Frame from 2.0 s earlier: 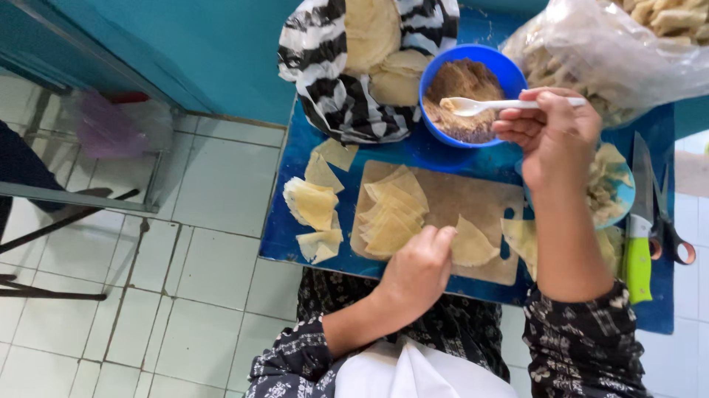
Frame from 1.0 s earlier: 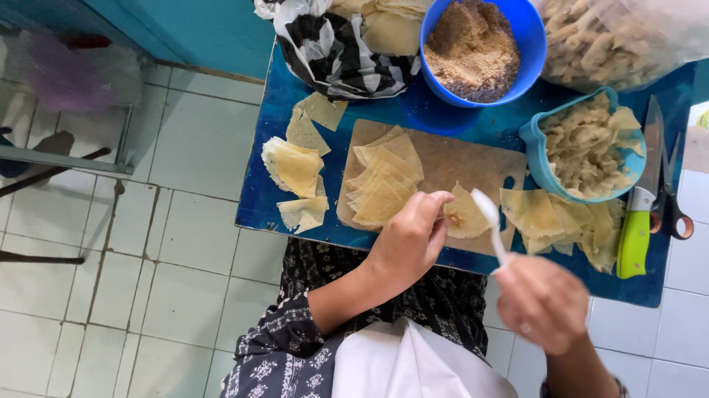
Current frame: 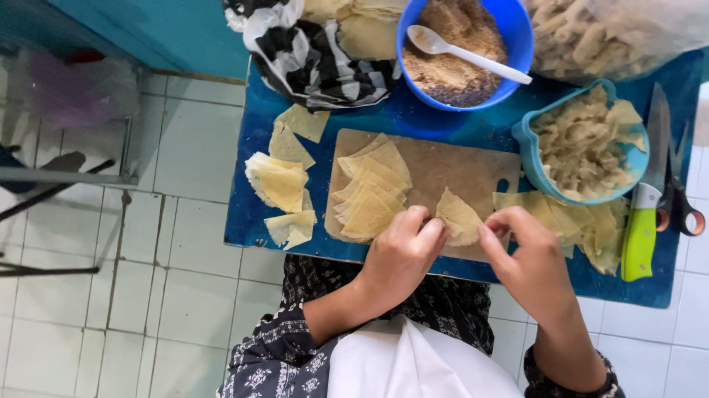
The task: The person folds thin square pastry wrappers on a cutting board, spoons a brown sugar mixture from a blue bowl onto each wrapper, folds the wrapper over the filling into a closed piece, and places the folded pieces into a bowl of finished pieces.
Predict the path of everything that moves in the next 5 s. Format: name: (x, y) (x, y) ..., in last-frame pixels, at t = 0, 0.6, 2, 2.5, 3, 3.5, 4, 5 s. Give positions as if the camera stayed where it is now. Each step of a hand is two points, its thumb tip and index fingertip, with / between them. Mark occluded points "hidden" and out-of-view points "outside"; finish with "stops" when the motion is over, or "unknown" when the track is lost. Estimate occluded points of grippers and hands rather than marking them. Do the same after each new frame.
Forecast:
thin yellow pastry wrapper: (458, 218) (454, 212) (457, 205) (458, 207) (460, 201) (470, 160) hidden hidden
left hand: (446, 235)/(438, 228) (438, 238)/(450, 223) (440, 216)/(437, 210) (444, 217)/(458, 200) (435, 225)/(446, 194) (386, 180)/(372, 137) (343, 199)/(339, 193) (423, 228)/(412, 216)
right hand: (486, 230)/(491, 226) (468, 233)/(467, 222) (465, 220)/(464, 211) (456, 221)/(459, 208) (478, 225)/(468, 189) (478, 162)/(479, 151) (509, 162)/(507, 139) (506, 196)/(501, 184)

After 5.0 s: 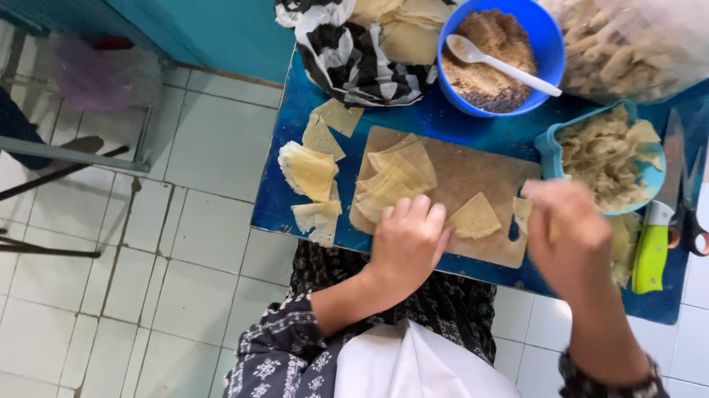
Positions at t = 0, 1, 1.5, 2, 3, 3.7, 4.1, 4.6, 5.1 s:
white plastic spoon: (502, 66) (503, 69) (485, 44) (537, 49) (562, 74) (550, 218) (490, 255) (550, 110) (496, 81)
left hand: (447, 227)/(437, 215) (451, 235)/(455, 225) (455, 225)/(451, 222) (457, 224)/(448, 221) (457, 228)/(446, 224) (452, 232)/(442, 228) (451, 229)/(445, 225) (464, 232)/(458, 230) (467, 234)/(461, 230)
right hand: (534, 200)/(530, 187) (533, 90)/(548, 85) (487, 27)/(488, 38) (585, 24)/(564, 40) (607, 56)/(587, 70) (611, 219)/(585, 222) (506, 296)/(510, 283) (573, 128)/(572, 123) (499, 229)/(511, 228)

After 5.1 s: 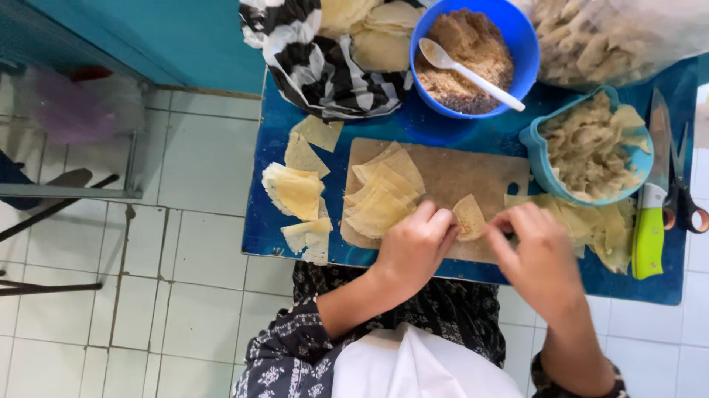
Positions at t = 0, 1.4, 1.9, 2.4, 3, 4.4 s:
thin yellow pastry wrapper: (469, 218) (463, 210) (462, 211) (463, 211) (463, 222) (665, 10)
left hand: (456, 229)/(450, 226) (449, 225)/(448, 216) (444, 229)/(444, 223) (444, 221)/(444, 214) (446, 229)/(455, 216) (369, 193)/(358, 157)
right hand: (487, 221)/(499, 219) (464, 225)/(472, 222) (460, 234)/(465, 222) (461, 232)/(465, 220) (461, 235)/(462, 225) (664, 56)/(672, 46)

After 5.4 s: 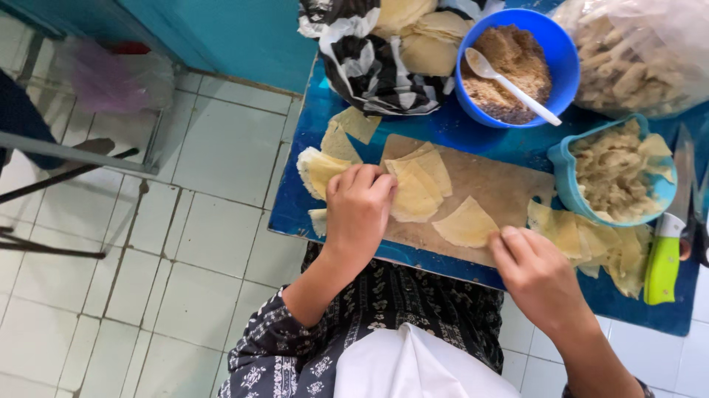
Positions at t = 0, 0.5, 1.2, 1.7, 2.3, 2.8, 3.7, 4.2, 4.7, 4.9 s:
white plastic spoon: (511, 86) (511, 88) (505, 54) (565, 80) (490, 262) (544, 133) (500, 90) stops
left hand: (396, 190)/(392, 184) (455, 230)/(446, 221) (453, 230)/(457, 216) (445, 236)/(448, 213) (446, 231)/(449, 214) (461, 229)/(464, 212) (460, 237)/(454, 224) (453, 241)/(463, 227) (463, 231)/(460, 222) (457, 233)/(456, 228)
right hand: (503, 259)/(491, 233) (555, 103)/(572, 96) (509, 45)/(509, 55) (611, 74)/(598, 79) (505, 286)/(504, 281) (557, 151)/(569, 152) (486, 231)/(492, 220) (482, 243)/(479, 231) (476, 233)/(480, 228) (475, 238)/(477, 231)

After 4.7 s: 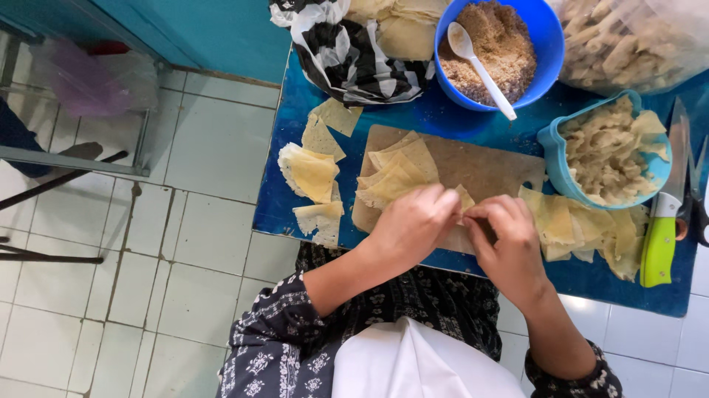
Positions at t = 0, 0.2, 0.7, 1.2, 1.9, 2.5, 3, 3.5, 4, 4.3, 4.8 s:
white plastic spoon: (482, 71) (482, 71) (482, 71) (482, 71) (482, 71) (482, 71) (482, 71) (482, 71) (482, 71) (495, 70) (473, 42)
thin yellow pastry wrapper: (463, 205) (461, 205) (463, 210) (460, 208) (461, 222) (469, 180) hidden hidden hidden hidden hidden
thin yellow pastry wrapper: hidden hidden hidden hidden hidden hidden hidden (431, 197) (461, 210) stops
left hand: (454, 219)/(450, 211) (448, 222)/(446, 217) (445, 223)/(447, 218) (442, 230)/(459, 211) (453, 234)/(458, 203) (383, 181)/(377, 134) (385, 169)/(383, 157) (386, 171)/(382, 164) (432, 211)/(429, 201) (431, 211)/(430, 205) (446, 208)/(446, 207)
right hand: (467, 220)/(471, 215) (467, 226)/(468, 218) (464, 236)/(464, 224) (461, 229)/(464, 219) (462, 238)/(470, 210) (480, 183)/(482, 174) (564, 107)/(568, 77) (460, 235)/(448, 218) (515, 157)/(523, 147) (516, 91)/(529, 86) (479, 22)/(471, 40)

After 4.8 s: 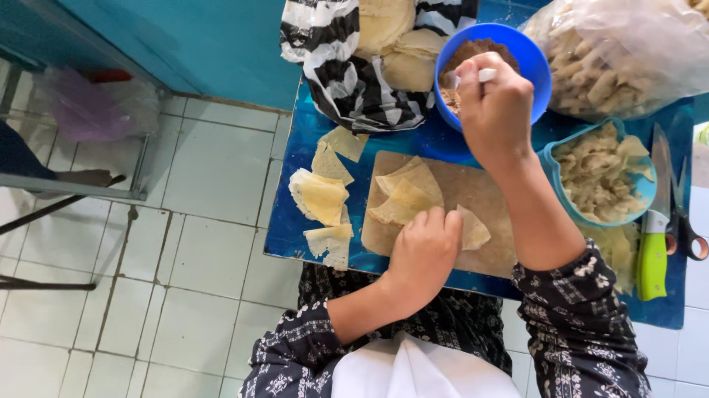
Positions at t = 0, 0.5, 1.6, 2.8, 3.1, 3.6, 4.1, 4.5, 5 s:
white plastic spoon: (470, 77) (557, 107) (549, 188) (493, 93) stops
thin yellow pastry wrapper: (472, 229) (472, 229) (458, 236) (451, 228) (453, 230) (453, 231) (453, 229) stops
left hand: (448, 228)/(448, 227) (439, 229)/(437, 224) (444, 236)/(450, 211) (445, 244)/(443, 225) (444, 244)/(456, 224) (444, 244)/(449, 233) (435, 253)/(446, 239) (438, 241)/(440, 234) (439, 235)/(440, 227)
right hand: (474, 59)/(466, 74) (588, 98)/(565, 108) (573, 188)/(561, 188) (460, 242)/(469, 229) (464, 243)/(468, 235) (463, 252)/(462, 239) (461, 245)/(465, 240) (457, 249)/(460, 237) (456, 242)/(460, 233)

